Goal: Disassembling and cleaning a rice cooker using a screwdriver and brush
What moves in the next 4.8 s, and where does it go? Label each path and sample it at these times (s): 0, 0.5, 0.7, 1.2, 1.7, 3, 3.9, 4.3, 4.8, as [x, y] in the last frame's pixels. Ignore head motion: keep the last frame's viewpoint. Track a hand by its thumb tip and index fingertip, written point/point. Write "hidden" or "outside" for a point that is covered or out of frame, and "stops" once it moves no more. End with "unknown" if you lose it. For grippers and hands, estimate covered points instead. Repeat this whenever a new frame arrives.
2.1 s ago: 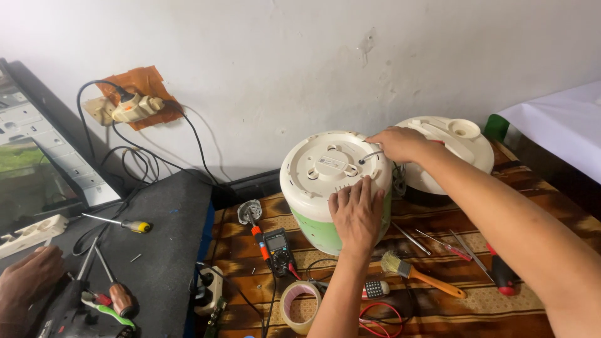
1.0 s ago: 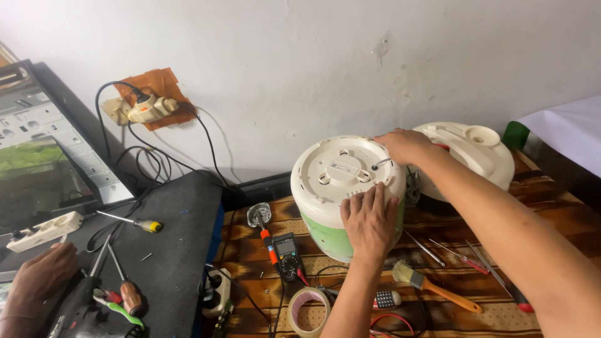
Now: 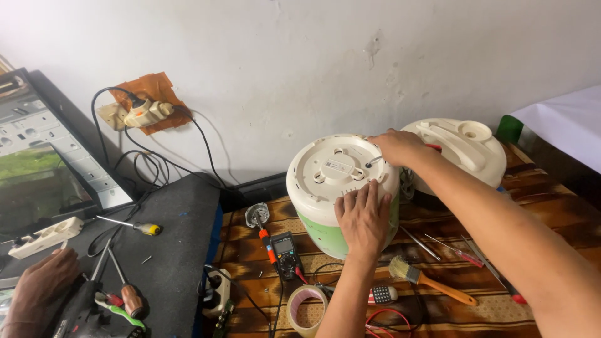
red utility knife: [433, 147] [436, 145] [457, 154] [431, 150] [436, 152] hidden [384, 178] [390, 161] [378, 174]
left hand: [391, 193]/[374, 179] [391, 192]/[375, 178] [391, 193]/[374, 178] [391, 191]/[374, 177] [393, 195]/[376, 180] [393, 194]/[376, 179] [341, 183]/[342, 187] [400, 224]/[386, 241] [309, 192]/[293, 178]
right hand: [384, 143]/[370, 142] [386, 141]/[373, 142] [402, 152]/[386, 151] [386, 146]/[372, 139] [387, 148]/[373, 145] [390, 144]/[375, 136] [382, 185]/[373, 168] [382, 168]/[380, 152] [374, 181]/[363, 167]

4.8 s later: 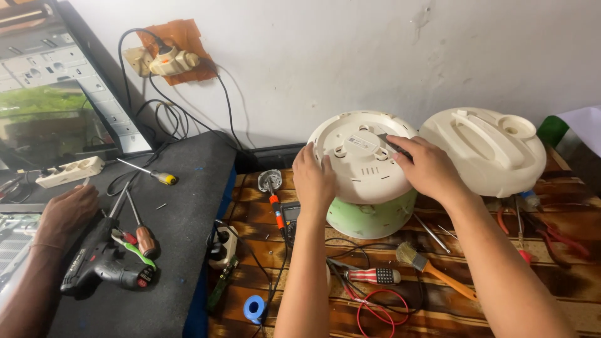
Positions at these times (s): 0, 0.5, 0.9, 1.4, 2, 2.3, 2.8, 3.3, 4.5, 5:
red utility knife: [402, 151] [398, 149] [448, 176] [444, 166] [438, 166] [433, 162] [435, 161] [441, 157] [430, 172] [415, 179]
left hand: [328, 160]/[314, 145] [317, 164]/[307, 149] [323, 162]/[305, 154] [342, 168]/[306, 157] [342, 168]/[307, 156] [342, 168]/[307, 156] [341, 167]/[307, 155] [341, 169]/[315, 152] [324, 171]/[319, 154] [323, 172]/[318, 155]
right hand: [396, 158]/[388, 142] [396, 159]/[387, 142] [403, 171]/[383, 162] [398, 181]/[383, 187] [397, 184]/[381, 188] [396, 183]/[377, 187] [400, 181]/[378, 185] [399, 177]/[381, 183] [387, 184]/[370, 185] [373, 186]/[356, 183]

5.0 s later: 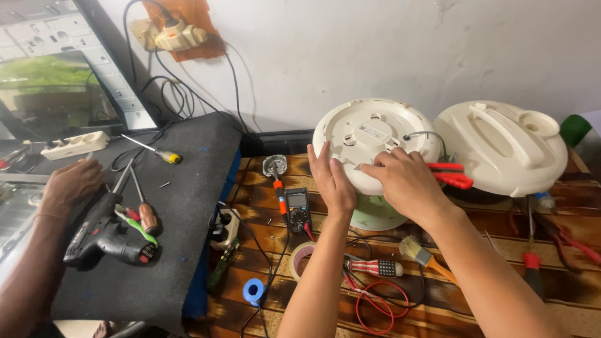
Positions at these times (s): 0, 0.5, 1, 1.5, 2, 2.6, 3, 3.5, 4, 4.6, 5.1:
red utility knife: [432, 173] [453, 167] [392, 165] [403, 158] [465, 183] [462, 186] [461, 211] [410, 230] [399, 229] [399, 227] [393, 246]
left hand: [335, 160]/[331, 141] [334, 163]/[328, 145] [337, 162]/[330, 144] [336, 161]/[330, 144] [338, 159]/[332, 140] [338, 160]/[333, 141] [338, 159]/[333, 141] [354, 159]/[332, 140] [353, 160]/[331, 141] stops
right hand: [386, 177]/[369, 174] [409, 175]/[383, 166] [421, 166]/[401, 164] [412, 168]/[399, 143] [393, 170]/[383, 166] [389, 169]/[382, 169] [389, 178]/[385, 170] [390, 184]/[393, 166] [382, 180]/[386, 168] [382, 179]/[385, 167] [372, 188]/[372, 174]

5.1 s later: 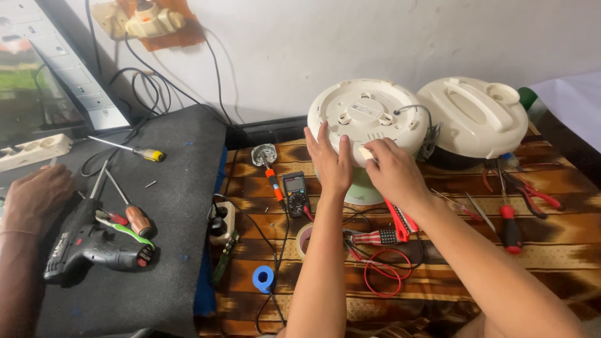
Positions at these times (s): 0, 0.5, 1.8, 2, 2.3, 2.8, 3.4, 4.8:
right hand: [370, 161]/[368, 147] [374, 164]/[373, 151] [373, 166]/[372, 161] stops

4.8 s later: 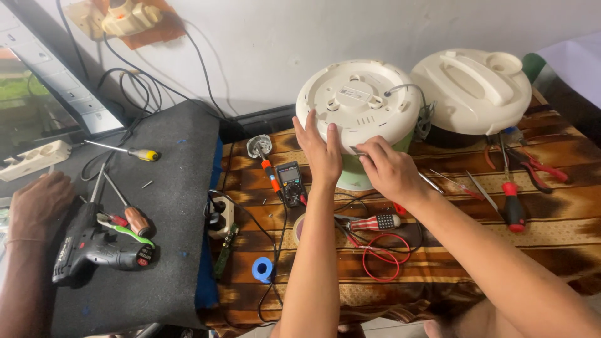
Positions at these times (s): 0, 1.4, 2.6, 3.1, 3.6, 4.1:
red utility knife: [396, 204] [359, 154] stops

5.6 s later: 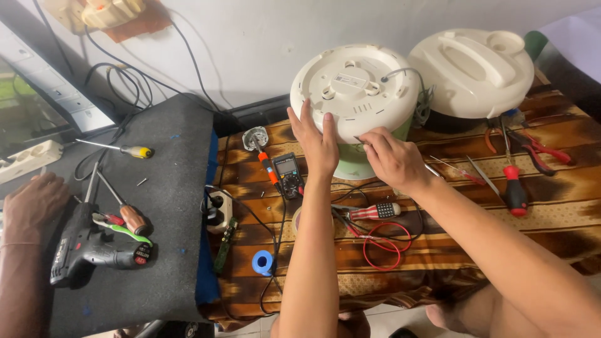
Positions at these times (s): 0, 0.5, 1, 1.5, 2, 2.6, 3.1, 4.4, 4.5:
red utility knife: [361, 140] [384, 189] [380, 187] [381, 187] [378, 185] [384, 187] [378, 186] [378, 196] [374, 194]
right hand: [365, 145]/[362, 138] [358, 142]/[357, 132] [359, 138]/[358, 127] [357, 141]/[356, 131] [357, 139]/[358, 128] [358, 141]/[356, 129] [358, 139]/[357, 128] [354, 147]/[351, 138] [354, 144]/[351, 135]

